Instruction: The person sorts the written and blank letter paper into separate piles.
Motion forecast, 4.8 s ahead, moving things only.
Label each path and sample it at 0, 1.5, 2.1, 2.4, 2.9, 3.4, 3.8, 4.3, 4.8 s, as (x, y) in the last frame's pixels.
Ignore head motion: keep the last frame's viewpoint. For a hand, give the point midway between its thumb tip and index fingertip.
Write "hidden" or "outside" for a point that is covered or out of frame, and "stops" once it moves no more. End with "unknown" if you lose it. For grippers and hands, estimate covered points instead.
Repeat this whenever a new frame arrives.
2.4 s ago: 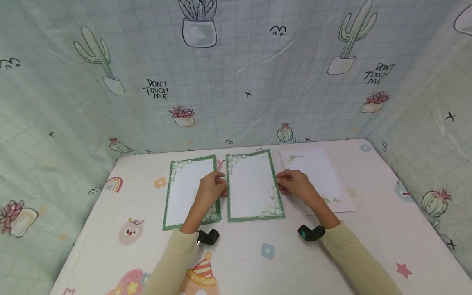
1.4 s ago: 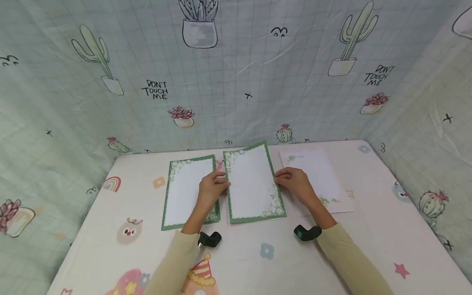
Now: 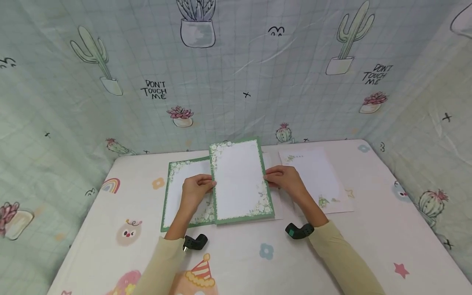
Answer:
green-bordered letter paper: (240, 181) (219, 181) (210, 184) (205, 185) (196, 188) (192, 190) stops
left hand: (213, 180) (192, 182) (182, 184) (177, 185) (168, 187) (165, 190) stops
right hand: (263, 175) (243, 176) (234, 177) (229, 178) (220, 182) (216, 183) (213, 185) stops

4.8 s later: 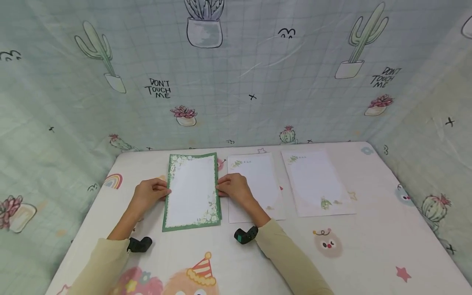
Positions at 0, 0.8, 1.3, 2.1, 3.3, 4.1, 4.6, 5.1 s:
left hand: (167, 190) (169, 186) (167, 185) (178, 182) (229, 186) (226, 180) stops
right hand: (215, 185) (215, 182) (215, 182) (238, 178) (278, 181) (276, 183) (277, 183) (277, 179)

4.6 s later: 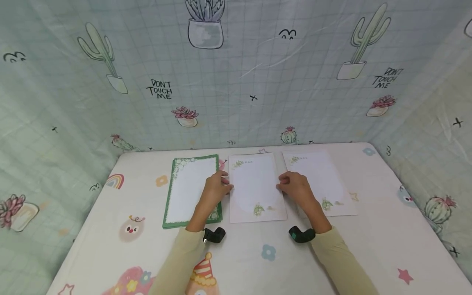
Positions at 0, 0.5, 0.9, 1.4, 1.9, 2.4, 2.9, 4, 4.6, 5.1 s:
pale letter paper with small green drawings: (256, 187) (257, 187) (256, 185) (256, 185) (256, 184) (258, 179) (264, 177) (285, 174) (298, 174) (309, 178)
left hand: (229, 181) (230, 180) (229, 177) (230, 177) (230, 178) (232, 176) (237, 175) (257, 173) (271, 172) (280, 176)
right hand: (278, 184) (278, 179) (277, 179) (275, 177) (278, 176) (282, 173) (288, 171) (310, 169) (324, 169) (334, 173)

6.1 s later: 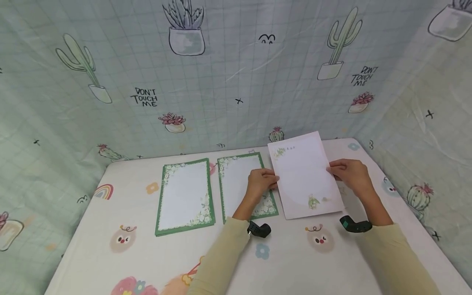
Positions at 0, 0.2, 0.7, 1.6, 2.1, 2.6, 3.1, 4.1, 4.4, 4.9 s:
left hand: (277, 176) (277, 175) (279, 174) (282, 175) (282, 176) (283, 176) (283, 176) (282, 181) (282, 181) (247, 174)
right hand: (329, 166) (330, 166) (330, 166) (329, 168) (328, 169) (327, 170) (329, 169) (328, 171) (329, 170) (311, 171)

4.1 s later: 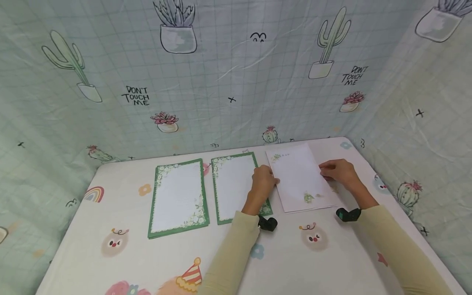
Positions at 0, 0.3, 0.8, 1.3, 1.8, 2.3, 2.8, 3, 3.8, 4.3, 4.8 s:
green-bordered letter paper: (238, 185) (238, 185) (238, 185) (238, 185) (238, 185) (239, 186) (239, 184) (238, 183) (237, 180) (231, 178) (224, 180)
left hand: (276, 180) (276, 180) (241, 173) (214, 182) (209, 187) (212, 185) (213, 184) (213, 183) (210, 181) (205, 180) (196, 183)
right hand: (321, 170) (322, 169) (304, 170) (274, 177) (260, 180) (259, 177) (258, 175) (258, 175) (258, 173) (254, 172) (246, 173)

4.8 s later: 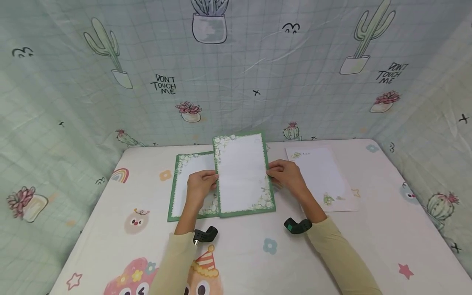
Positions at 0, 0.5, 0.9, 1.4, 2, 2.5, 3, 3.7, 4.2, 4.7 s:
green-bordered letter paper: (243, 175) (234, 174) (234, 174) (232, 174) (226, 174) (217, 175) (210, 180) (201, 184) (197, 185) (197, 186)
left hand: (215, 175) (206, 175) (206, 174) (203, 174) (197, 175) (190, 177) (181, 179) (175, 180) (171, 181) (171, 182)
right hand: (266, 170) (258, 171) (257, 171) (256, 170) (249, 170) (242, 172) (233, 175) (222, 176) stops

